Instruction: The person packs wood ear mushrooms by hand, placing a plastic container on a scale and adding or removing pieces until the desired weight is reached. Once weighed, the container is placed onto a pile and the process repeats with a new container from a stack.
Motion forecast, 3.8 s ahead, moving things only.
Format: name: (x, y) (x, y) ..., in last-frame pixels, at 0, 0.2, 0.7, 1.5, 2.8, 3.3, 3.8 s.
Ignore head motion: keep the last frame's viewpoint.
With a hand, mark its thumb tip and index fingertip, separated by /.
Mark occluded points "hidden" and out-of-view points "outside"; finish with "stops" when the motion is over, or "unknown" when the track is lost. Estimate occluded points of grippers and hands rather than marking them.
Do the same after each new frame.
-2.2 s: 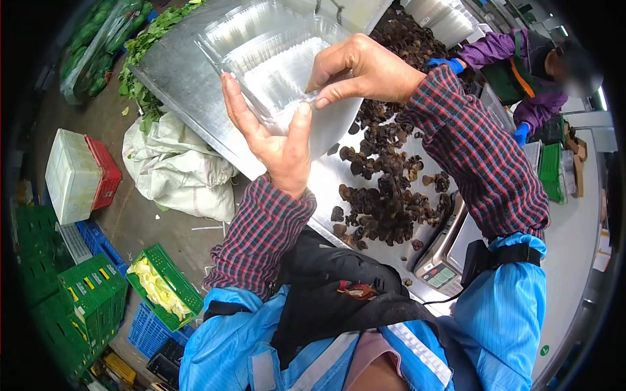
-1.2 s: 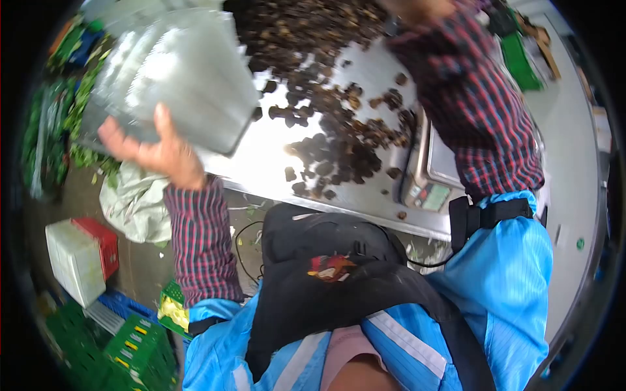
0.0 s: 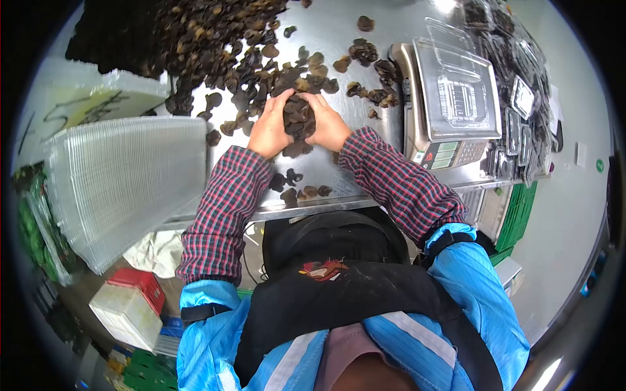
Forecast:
clear plastic clamshell container: (457, 86) (457, 86) (457, 86) (457, 86) (454, 78) (463, 94) (547, 96)
handful of wood ear mushrooms: (298, 119) (322, 107) (470, 98) (465, 95) (465, 95) (463, 92) (545, 96)
left hand: (292, 137)/(291, 90) (320, 129)/(327, 75) (464, 112)/(485, 81) (390, 131)/(405, 128) (465, 117)/(441, 111) (452, 119)/(444, 104) (491, 125)/(486, 116)
right hand: (307, 140)/(303, 97) (331, 131)/(337, 84) (477, 119)/(488, 88) (405, 172)/(400, 160) (489, 61)/(479, 49) (488, 119)/(486, 92) (545, 119)/(543, 115)

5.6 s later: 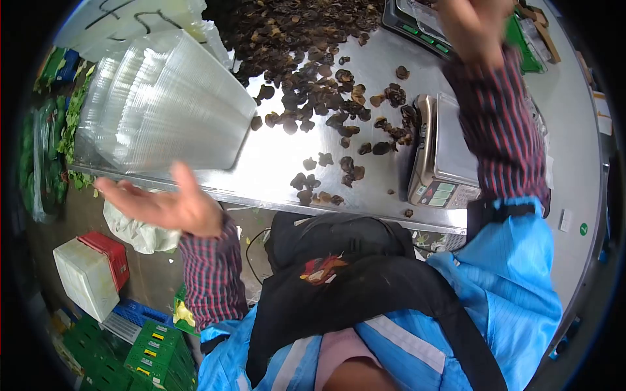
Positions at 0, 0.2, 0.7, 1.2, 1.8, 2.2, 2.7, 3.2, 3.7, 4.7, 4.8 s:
clear plastic clamshell container: hidden (463, 61) (464, 137) stops
handful of wood ear mushrooms: hidden hidden (326, 90) (309, 86) (430, 108) (469, 154) (462, 147) stops
left hand: (173, 155)/(103, 186) (300, 154)/(285, 112) (295, 113)/(285, 60) (304, 112)/(305, 66) (418, 127)/(438, 90) (458, 164)/(479, 139) (454, 158)/(468, 130) (338, 165)/(334, 147) (305, 174)/(301, 158) (371, 170)/(370, 154) (384, 173)/(385, 158)
right hand: outside (475, 123)/(473, 113) (396, 146)/(404, 101) (317, 108)/(312, 71) (420, 123)/(436, 97) (467, 166)/(476, 143) (488, 171)/(499, 154) (502, 168)/(507, 157) (379, 133)/(397, 112) (486, 144)/(488, 140) (477, 146)/(478, 139)

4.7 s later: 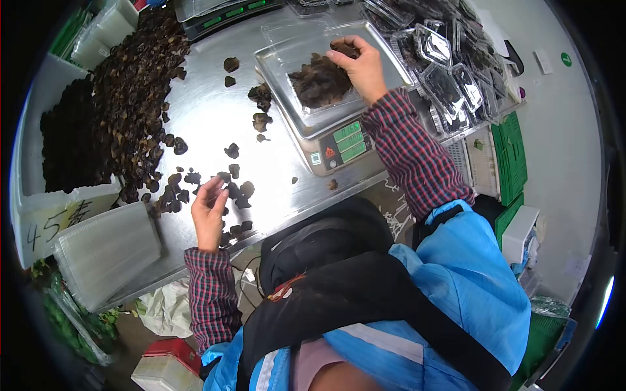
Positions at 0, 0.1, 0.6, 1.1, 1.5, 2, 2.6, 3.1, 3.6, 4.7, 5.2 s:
left hand: (226, 193)/(219, 179) (239, 186)/(233, 171) (244, 182)/(239, 165) (268, 161)/(264, 144) (270, 164)/(264, 150) (234, 170)/(241, 153) (136, 280)/(134, 279) (153, 288)/(145, 287) (184, 257)/(182, 252) (279, 191)/(284, 182) (293, 124)/(284, 112)
right hand: (326, 55)/(331, 47) (326, 65)/(330, 56) (420, 77)/(418, 68) (425, 92)/(422, 86) (345, 80)/(349, 76) (271, 127)/(270, 121) (177, 187)/(171, 183) (159, 185)/(155, 180) (199, 156)/(193, 145) (285, 206)/(279, 187) (355, 72)/(358, 58)

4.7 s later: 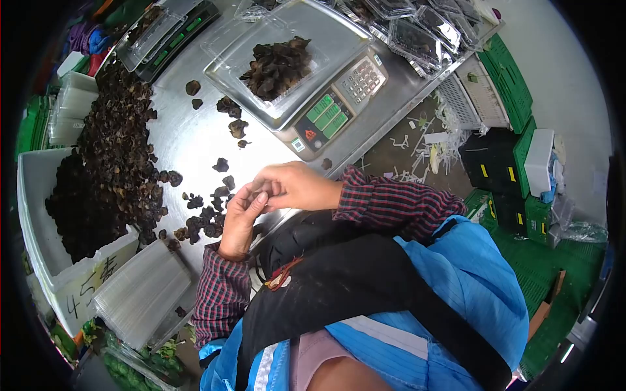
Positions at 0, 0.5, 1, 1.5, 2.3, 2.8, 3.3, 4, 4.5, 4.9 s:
clear plastic clamshell container: (268, 59) (268, 59) (278, 73) (321, 35) outside hidden hidden hidden hidden hidden
clear plastic clamshell container: hidden hidden hidden hidden hidden (114, 336) (121, 341) (249, 65) (261, 54) (261, 54)
stack of clear plastic containers: (142, 291) (142, 291) (142, 291) (142, 291) (142, 291) (142, 291) (136, 298) (133, 303) stops
white foam box marked 45: (70, 235) (70, 235) (70, 235) (70, 235) (70, 235) (70, 235) (70, 235) (70, 235) (68, 266) (58, 273)
handful of wood ear mushrooms: (277, 68) (277, 68) (279, 72) (321, 34) outside hidden hidden hidden hidden hidden
left hand: (263, 194)/(267, 182) (256, 125)/(246, 116) (245, 106)/(247, 111) (318, 51)/(300, 42) (230, 179)/(221, 176) (136, 333)/(134, 356) (128, 330)/(130, 355) (97, 351)/(97, 346) (77, 336)/(78, 320) (71, 337)/(66, 319)
right hand: (272, 206)/(260, 190) (299, 50)/(297, 35) (326, 44)/(301, 34) (380, 22)/(363, 16) outside (117, 318)/(108, 321) (118, 328)/(117, 322) (266, 87)/(258, 84) (73, 263)/(58, 247) (63, 287)/(58, 271)

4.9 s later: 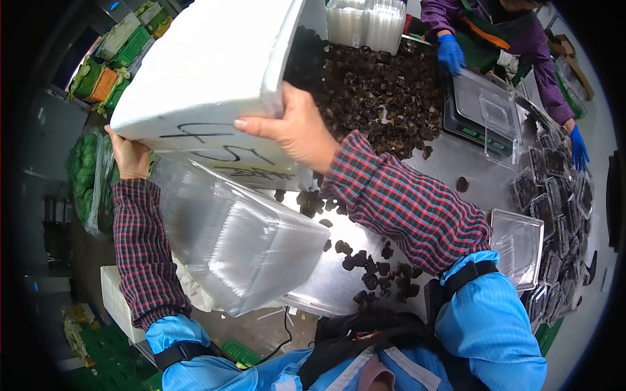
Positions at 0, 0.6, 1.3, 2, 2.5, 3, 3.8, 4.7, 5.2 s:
stack of clear plastic containers: (240, 235) (240, 235) (240, 235) (247, 253) (244, 227) stops
white foam box marked 45: (220, 88) (305, 74) (198, 129) (242, 94) stops
digital scale with steel pan: (509, 254) (509, 254) (509, 254) (509, 254) (509, 254) (509, 254) (509, 254) (501, 264) (493, 256)
handful of wood ear mushrooms: hidden hidden hidden hidden (367, 203) (422, 251) (528, 271) (531, 279) (531, 279)
left hand: (108, 127)/(129, 107) (288, 9)/(254, 23) (124, 248)/(115, 232) (282, 285)/(281, 279) (337, 287)/(350, 284) (402, 256)/(415, 225) (503, 269)/(517, 243) (476, 264)/(469, 260) (463, 256)/(458, 250)
right hand: (237, 129)/(247, 99) (448, 131)/(438, 109) (211, 136)/(225, 101) (320, 166)/(296, 133) (376, 211)/(360, 188) (407, 251)/(409, 229) (510, 266)/(516, 247) (537, 271)/(529, 271) (533, 266)/(521, 263)

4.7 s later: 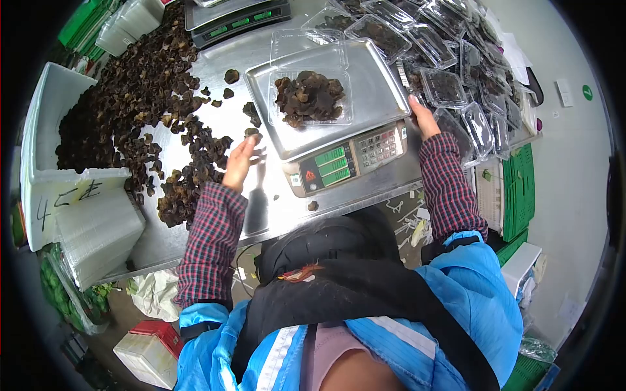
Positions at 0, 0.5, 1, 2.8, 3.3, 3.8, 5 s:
clear plastic clamshell container: (310, 83) (310, 83) (310, 83) (401, 48) hidden hidden hidden
digital scale with steel pan: (331, 115) (307, 113) (311, 118) stops
handful of wood ear mushrooms: (309, 98) (309, 98) (309, 98) (425, 41) hidden hidden hidden
left hand: (251, 136)/(259, 136) (234, 139)/(243, 136) (208, 151)/(201, 138) (329, 96)/(326, 86) (261, 148)/(257, 145) (155, 243)/(146, 245) unknown
right hand: (406, 97)/(403, 104) (380, 91)/(375, 100) (405, 119)/(407, 112) (442, 75)/(435, 66) (485, 66)/(480, 63) (464, 51)/(463, 48) unknown

